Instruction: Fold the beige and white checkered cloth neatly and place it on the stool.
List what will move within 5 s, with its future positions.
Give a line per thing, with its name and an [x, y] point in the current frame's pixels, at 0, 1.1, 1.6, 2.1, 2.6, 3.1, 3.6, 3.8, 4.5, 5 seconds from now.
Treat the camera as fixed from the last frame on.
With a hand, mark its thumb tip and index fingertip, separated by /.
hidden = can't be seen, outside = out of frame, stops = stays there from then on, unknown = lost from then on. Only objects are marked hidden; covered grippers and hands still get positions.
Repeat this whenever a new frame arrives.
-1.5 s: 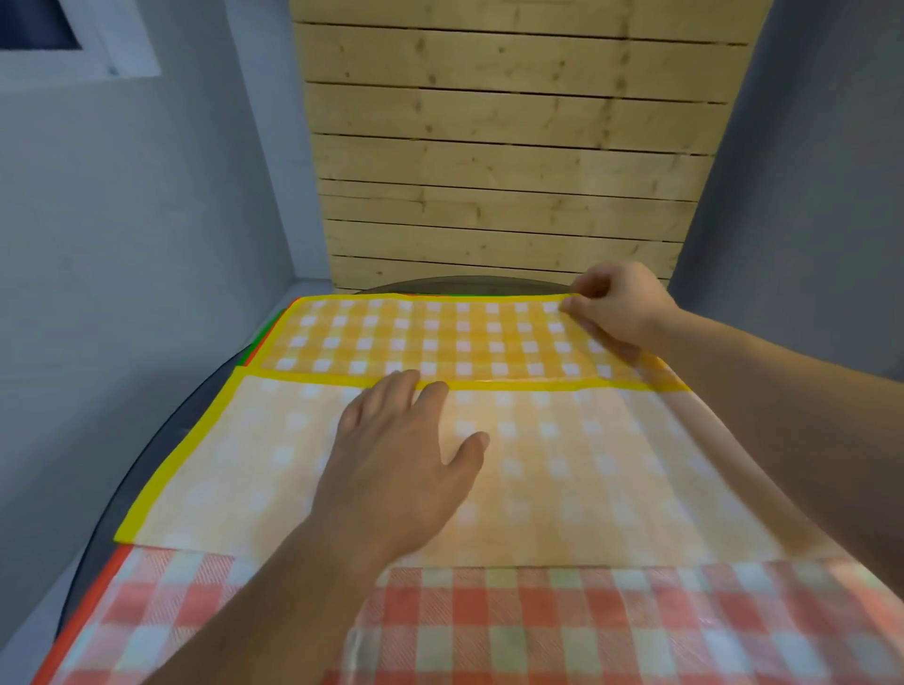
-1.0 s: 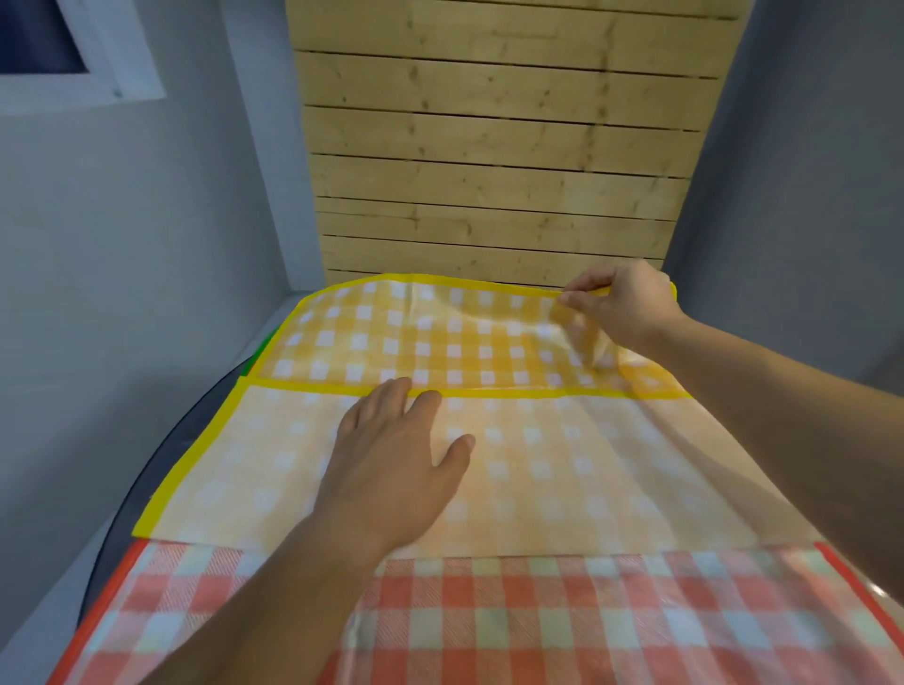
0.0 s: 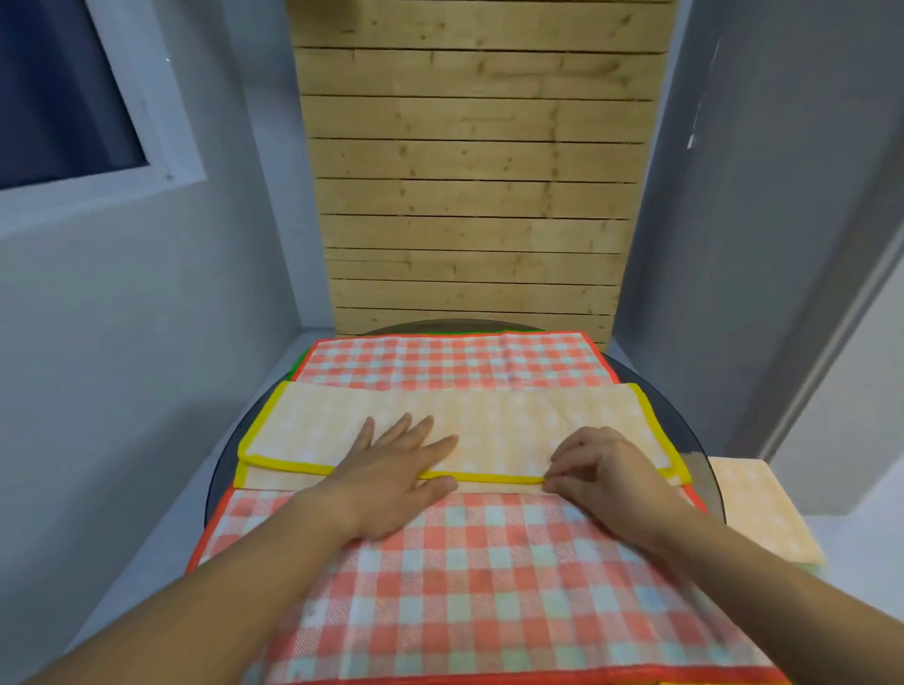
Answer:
beige and white checkered cloth: [463, 435] [459, 438] [459, 463] [472, 464] [470, 467] [473, 467] [478, 470] [481, 470] [447, 479] [462, 491]
left hand: [451, 477]/[456, 432] [449, 479]/[443, 434] [458, 458]/[438, 457] [462, 463]/[455, 415] [453, 436]/[442, 401] [431, 429]/[426, 391] [455, 441]/[439, 401] [457, 440]/[440, 404] [431, 435]/[413, 437] [456, 585]/[463, 531]
right hand: [546, 485]/[543, 489] [538, 479]/[533, 479] [557, 500]/[561, 505] [471, 439]/[477, 400] [474, 443]/[475, 405] [473, 444]/[475, 406] [583, 421]/[605, 396] [583, 419]/[604, 398] [519, 498]/[511, 489] [511, 558]/[505, 504]

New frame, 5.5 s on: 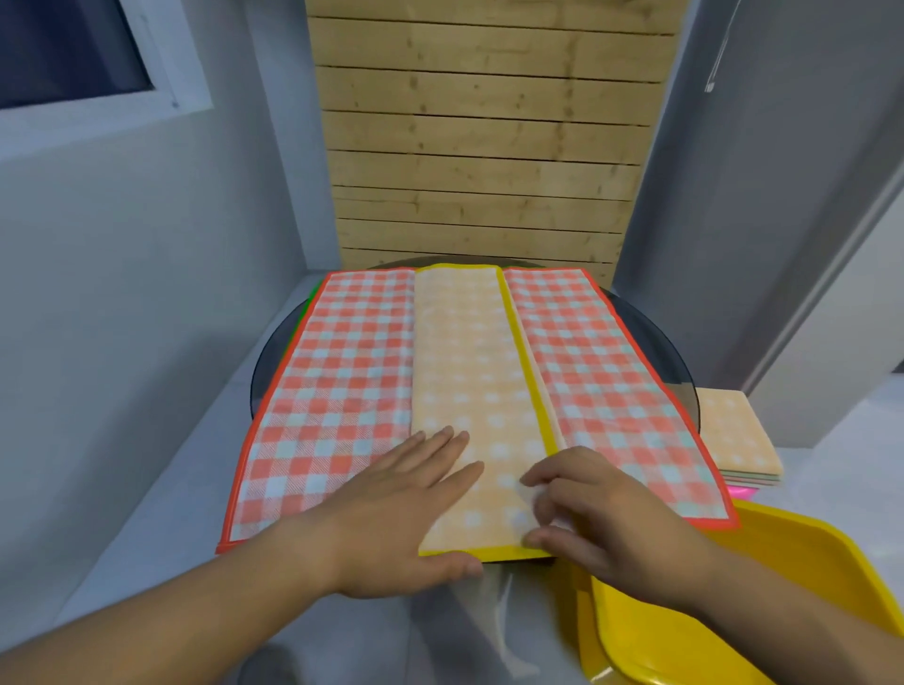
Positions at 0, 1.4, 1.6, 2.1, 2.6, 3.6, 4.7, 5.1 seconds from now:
beige and white checkered cloth: [476, 388] [474, 352] [480, 337] [475, 351] stops
left hand: [483, 561]/[494, 452] [433, 396]/[448, 386] [431, 362]/[443, 362] [437, 395]/[420, 354] [465, 409]/[433, 369] [477, 414]/[437, 373] [445, 439]/[442, 360] [452, 450]/[453, 375]
right hand: [527, 536]/[546, 533] [518, 310]/[523, 311] [527, 319]/[534, 313] [530, 386]/[532, 358] [499, 411]/[520, 379] [473, 414]/[505, 382] [517, 419]/[519, 391] [503, 435]/[497, 417]

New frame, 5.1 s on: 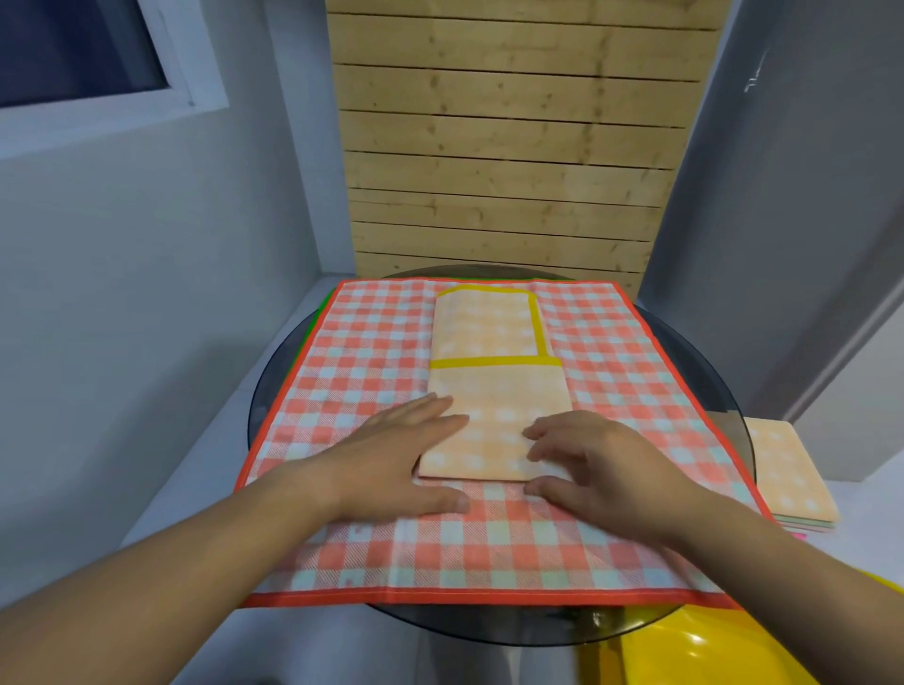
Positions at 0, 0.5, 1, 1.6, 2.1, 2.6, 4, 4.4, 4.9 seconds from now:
beige and white checkered cloth: [494, 384] [488, 385] [490, 382] [500, 378] [500, 394] [502, 399] [498, 405] [502, 398] [515, 395]
left hand: [469, 497]/[471, 406] [461, 509]/[469, 386] [458, 427]/[471, 410] [449, 386]/[439, 363] [492, 418]/[455, 394] [465, 429]/[440, 380] [487, 384]/[482, 348] [473, 383]/[442, 346] [480, 387]/[462, 358]
right hand: [527, 482]/[520, 458] [550, 452]/[525, 443] [559, 394]/[554, 372] [551, 402]/[565, 349] [513, 422]/[547, 406] [540, 431]/[553, 393] [510, 386]/[504, 353] [542, 358]/[549, 339] [564, 384]/[557, 369]

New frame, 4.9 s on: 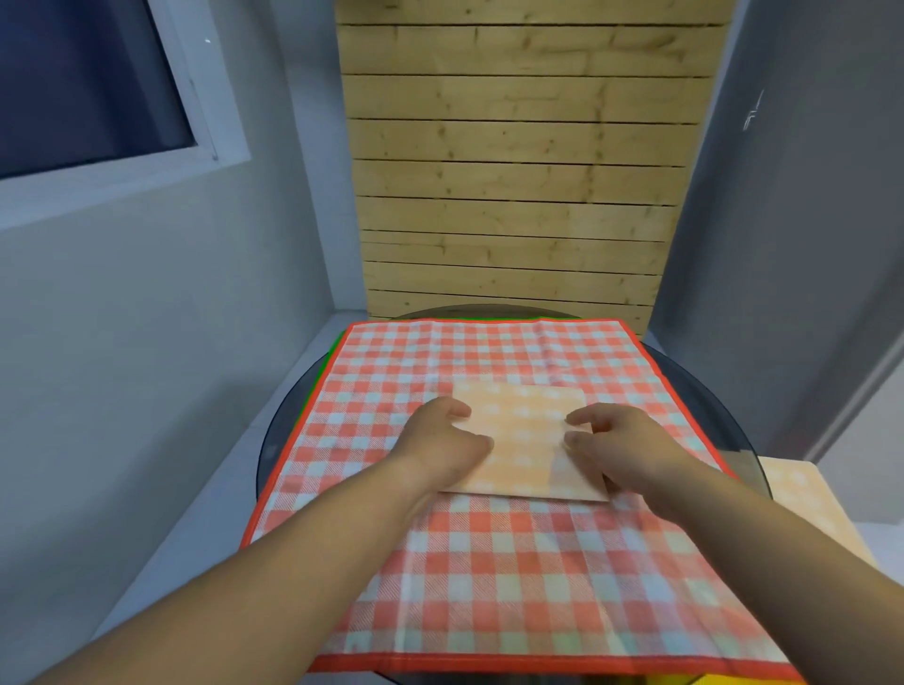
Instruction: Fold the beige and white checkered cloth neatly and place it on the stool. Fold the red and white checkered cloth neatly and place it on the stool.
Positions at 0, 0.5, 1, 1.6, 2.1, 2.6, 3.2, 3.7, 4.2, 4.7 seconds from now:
beige and white checkered cloth: [523, 441] [566, 437] outside [825, 509] [783, 501] [788, 499] [803, 496] stops
red and white checkered cloth: [501, 508] [501, 508] [501, 508] [501, 508] [501, 508] [501, 508] [501, 508] [501, 508] [501, 508] [499, 456]
left hand: [487, 434]/[469, 404] [527, 446]/[509, 402] [882, 495]/[828, 418] [828, 534]/[761, 477] [775, 515]/[727, 472] [789, 510]/[727, 461] outside/[884, 482] [539, 583]/[532, 558] [499, 676]/[494, 552] [491, 653]/[485, 561]
right hand: [571, 430]/[565, 414] [621, 435]/[616, 414] outside [885, 518]/[872, 497] [820, 513]/[817, 493] [837, 506]/[845, 482] outside [646, 574]/[633, 551] outside/[539, 630] [545, 655]/[538, 650]

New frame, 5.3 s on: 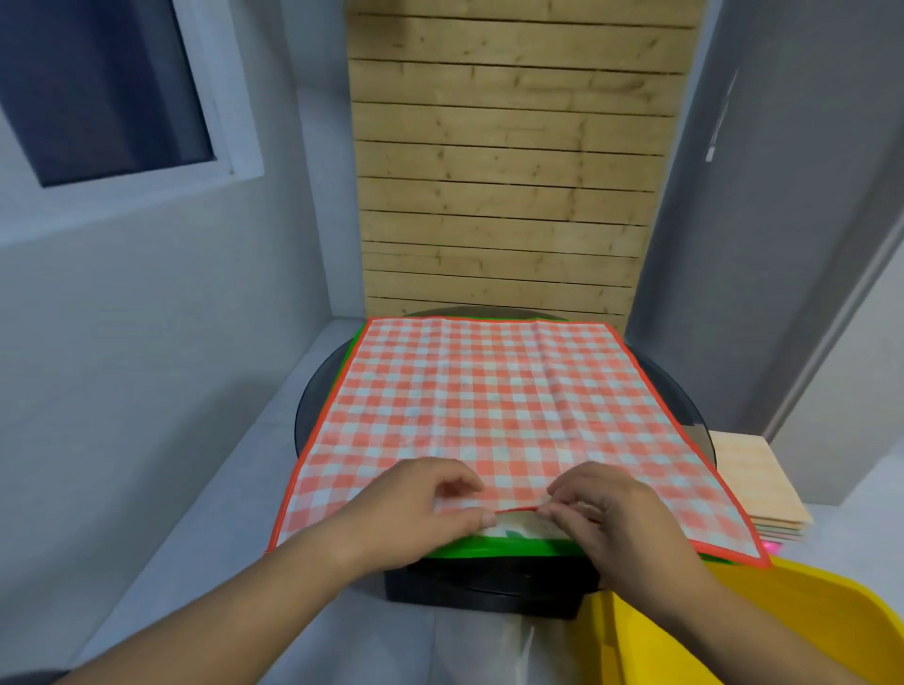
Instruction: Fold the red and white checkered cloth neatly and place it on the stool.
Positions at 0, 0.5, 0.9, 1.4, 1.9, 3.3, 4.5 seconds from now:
red and white checkered cloth: [497, 414] [497, 385] [506, 384] [495, 401] [496, 403] [502, 395] [497, 388]
left hand: [494, 516]/[486, 487] [488, 395]/[476, 412] [485, 306]/[460, 320] [469, 351]/[450, 365] [472, 359]/[465, 355] [479, 384]/[454, 351] [346, 401]/[340, 350]
right hand: [539, 508]/[547, 515] [532, 396]/[547, 404] [555, 312]/[563, 320] [531, 359]/[534, 367] [539, 362]/[535, 368] [497, 413]/[514, 382] [497, 420]/[514, 388]

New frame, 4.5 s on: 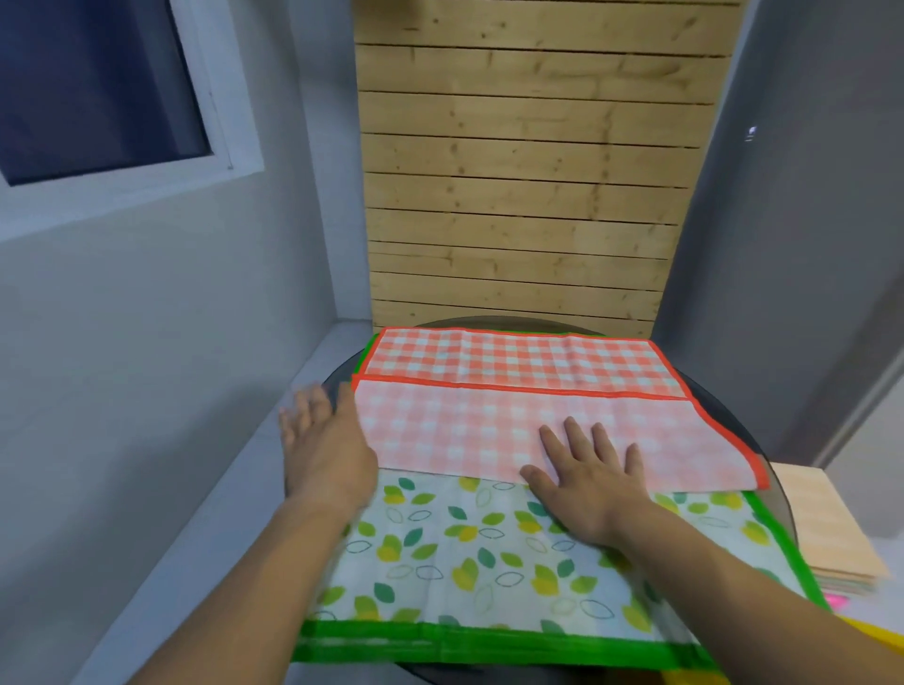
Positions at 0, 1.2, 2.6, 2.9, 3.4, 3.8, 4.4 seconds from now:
red and white checkered cloth: [516, 407] [513, 409] [548, 415] [538, 429] [536, 432] [532, 434] [548, 464]
left hand: [347, 436]/[341, 375] [531, 419]/[515, 382] [557, 437]/[561, 385] [544, 470]/[542, 412] [538, 480]/[540, 436] [540, 479]/[536, 436] [560, 525]/[554, 461]
right hand: [526, 463]/[543, 420] [563, 339]/[565, 338] [600, 404]/[605, 405] [598, 480]/[604, 484] [599, 492]/[597, 486] [590, 488]/[582, 491] [604, 483]/[588, 479]

